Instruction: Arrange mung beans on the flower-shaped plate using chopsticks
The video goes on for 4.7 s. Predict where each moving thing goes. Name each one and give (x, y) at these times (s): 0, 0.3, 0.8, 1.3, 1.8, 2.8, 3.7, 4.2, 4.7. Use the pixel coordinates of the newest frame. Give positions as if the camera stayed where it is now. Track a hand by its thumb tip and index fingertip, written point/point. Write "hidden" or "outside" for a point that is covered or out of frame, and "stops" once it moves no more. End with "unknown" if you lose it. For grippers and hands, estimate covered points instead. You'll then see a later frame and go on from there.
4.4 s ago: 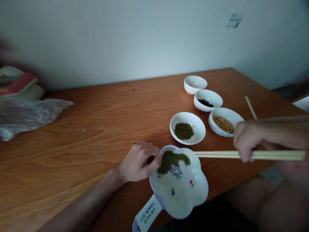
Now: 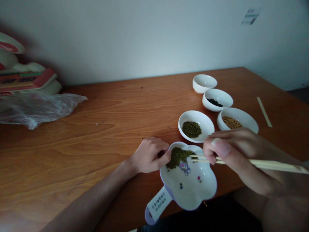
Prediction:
pair of wooden chopsticks: (246, 163) (247, 162) (245, 156) (245, 156) (245, 155) (260, 131) (241, 154) (250, 154) (247, 155)
right hand: (210, 147)/(219, 167) (214, 147)/(220, 165) (218, 143)/(219, 162) (216, 141)/(218, 161) (218, 138)/(219, 160) outside/(262, 138) (215, 138)/(216, 158) (239, 129)/(231, 158) (220, 137)/(221, 160)

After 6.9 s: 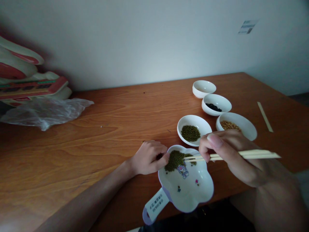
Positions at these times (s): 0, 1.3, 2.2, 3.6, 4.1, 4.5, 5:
pair of wooden chopsticks: (230, 156) (236, 157) (229, 160) (262, 139) (256, 163) (246, 164) (237, 165)
right hand: (209, 142)/(211, 161) (216, 139)/(215, 161) (208, 146)/(209, 162) outside/(262, 145) (234, 142)/(222, 163) (235, 149)/(218, 164) (231, 152)/(214, 168)

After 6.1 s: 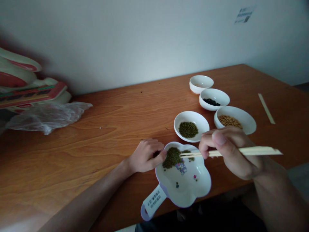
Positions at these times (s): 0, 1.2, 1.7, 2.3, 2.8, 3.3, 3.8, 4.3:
pair of wooden chopsticks: (228, 153) (237, 152) (232, 152) (227, 151) (226, 153) (224, 151) (254, 125) (257, 147)
right hand: (213, 141)/(208, 161) (218, 139)/(215, 162) (214, 138)/(211, 159) (207, 137)/(207, 159) (204, 138)/(207, 158) (204, 138)/(207, 158) outside/(258, 128) (248, 129)/(232, 155)

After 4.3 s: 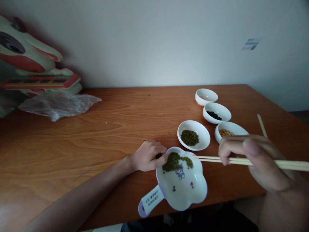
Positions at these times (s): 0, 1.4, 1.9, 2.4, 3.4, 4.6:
pair of wooden chopsticks: (253, 162) (223, 156) (231, 156) (248, 151) (230, 166) (246, 140)
right hand: (248, 145)/(231, 167) (208, 145)/(205, 162) (222, 139)/(216, 164) (300, 138)/(254, 153) (219, 147)/(213, 173) (302, 123)/(248, 143)

